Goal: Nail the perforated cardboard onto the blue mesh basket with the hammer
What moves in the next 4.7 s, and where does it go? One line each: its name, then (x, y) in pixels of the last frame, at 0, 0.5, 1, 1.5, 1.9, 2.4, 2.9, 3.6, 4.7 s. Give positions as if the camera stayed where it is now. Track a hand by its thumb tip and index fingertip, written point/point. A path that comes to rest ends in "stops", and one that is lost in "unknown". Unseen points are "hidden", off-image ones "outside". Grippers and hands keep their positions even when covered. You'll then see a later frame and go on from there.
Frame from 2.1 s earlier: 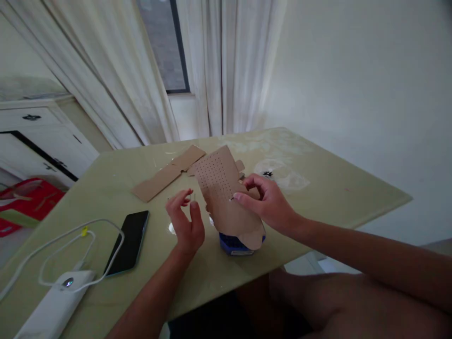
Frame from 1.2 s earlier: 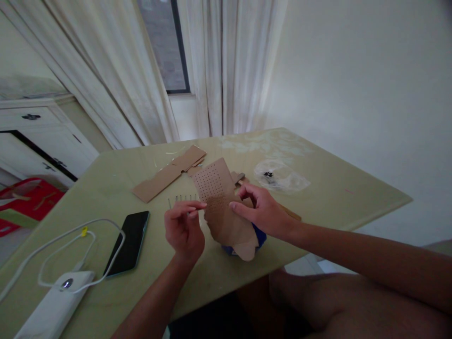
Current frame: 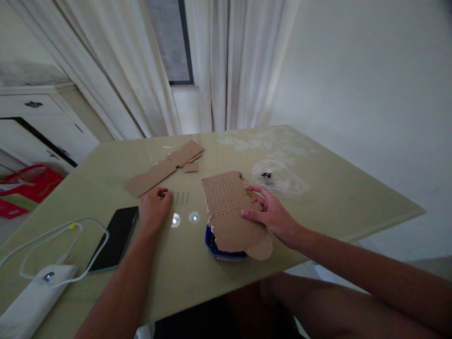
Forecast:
perforated cardboard sheet: (233, 213) (235, 211) (234, 213) (233, 221) (233, 222) (231, 220) stops
left hand: (170, 191)/(168, 191) (171, 192)/(169, 192) (199, 197)/(201, 208) (211, 204)/(209, 217) (210, 203)/(212, 216) (209, 201)/(217, 207) (206, 198)/(216, 213) (164, 195)/(161, 194) (161, 197)/(161, 197)
right hand: (241, 212)/(247, 190) (240, 210)/(248, 189) (239, 208)/(247, 197) (238, 212)/(250, 218) (238, 215)/(250, 219) (239, 211)/(247, 217) (235, 221)/(247, 221) (233, 222)/(246, 222) (237, 218)/(249, 218)

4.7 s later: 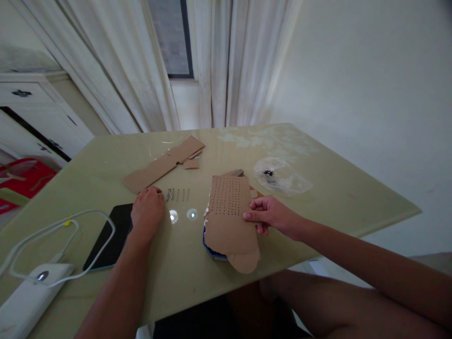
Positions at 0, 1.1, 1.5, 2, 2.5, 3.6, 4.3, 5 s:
perforated cardboard sheet: (230, 218) (229, 222) (228, 223) (228, 224) (228, 225) (225, 210) (224, 213) (225, 214)
small steel nail: hidden hidden hidden hidden (205, 200) (194, 197) (202, 203) (204, 207)
left hand: (160, 194)/(160, 194) (161, 195)/(160, 196) (161, 194)/(160, 196) (161, 192)/(159, 193) (205, 201)/(207, 205) (192, 195)/(192, 195) (202, 201)/(202, 203) (203, 205)/(204, 207)
right hand: (241, 217)/(251, 217) (239, 218)/(252, 224) (238, 217)/(251, 224) (237, 220)/(252, 226) (235, 220)/(249, 222) (236, 201)/(243, 207) (233, 208)/(243, 210) (233, 209)/(243, 210)

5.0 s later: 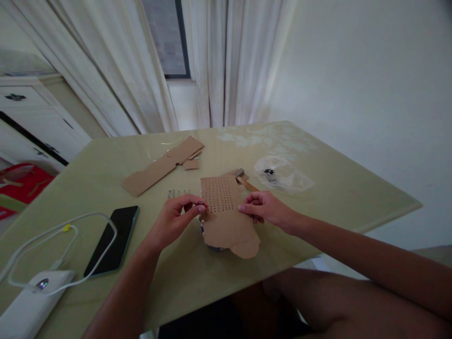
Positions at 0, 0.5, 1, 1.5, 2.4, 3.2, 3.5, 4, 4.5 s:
right hand: (236, 209)/(245, 210) (236, 209)/(245, 209) (236, 208)/(244, 209) (236, 208)/(244, 209) (236, 208)/(244, 209) (236, 208)/(244, 209) (236, 208)/(244, 210) (246, 183)/(247, 197) (244, 191)/(245, 185)

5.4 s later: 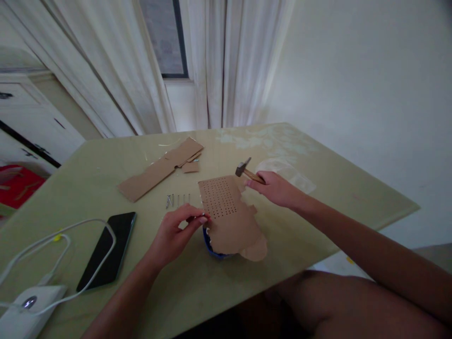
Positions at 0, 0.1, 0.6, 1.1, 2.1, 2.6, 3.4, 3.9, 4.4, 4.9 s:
hammer with wooden handle: (275, 193) (278, 200) (278, 218) (277, 221) (276, 223) (275, 223) (279, 203) (263, 213) (265, 220) (264, 214)
right hand: (244, 180)/(257, 188) (241, 184)/(252, 191) (239, 201)/(256, 195) (238, 207)/(254, 198) (236, 211)/(250, 202) (236, 212)/(250, 200) (248, 176)/(256, 189) (222, 215)/(240, 223) (226, 217)/(242, 228) (225, 210)/(242, 221)

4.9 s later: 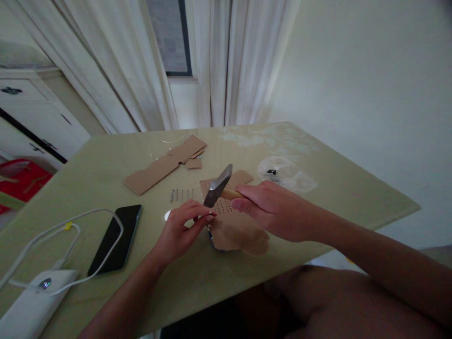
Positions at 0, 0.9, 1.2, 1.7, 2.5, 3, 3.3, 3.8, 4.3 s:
hammer with wooden handle: (267, 206) (268, 211) (267, 208) (268, 215) (266, 216) (286, 198) (289, 199) (290, 207) (289, 210)
left hand: (211, 216)/(215, 217) (211, 217)/(216, 222) (212, 218)/(216, 220) (219, 228)/(218, 215) (219, 228)/(219, 210) (211, 214)/(213, 201) (174, 193)/(172, 186) (176, 195)/(175, 191) (176, 196)/(170, 194)
right hand: (229, 203)/(244, 214) (229, 211)/(244, 220) (227, 208)/(243, 217) (231, 214)/(243, 220) (229, 215)/(241, 222) (259, 191)/(269, 203) (270, 187)/(277, 198) (271, 198)/(276, 209) (270, 200)/(274, 211)

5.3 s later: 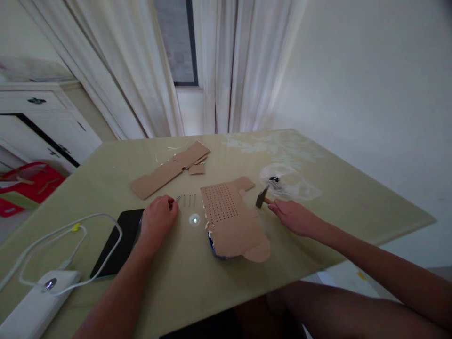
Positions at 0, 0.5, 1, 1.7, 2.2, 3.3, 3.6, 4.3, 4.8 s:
small steel nail: (174, 202) (177, 203) (178, 202) (178, 202) (178, 202) (213, 217) stops
left hand: (173, 202)/(172, 205) (175, 202)/(174, 206) (176, 202)/(175, 206) (172, 205)/(175, 206) (176, 202)/(177, 204) (211, 216)/(212, 217) (213, 218)/(215, 218) stops

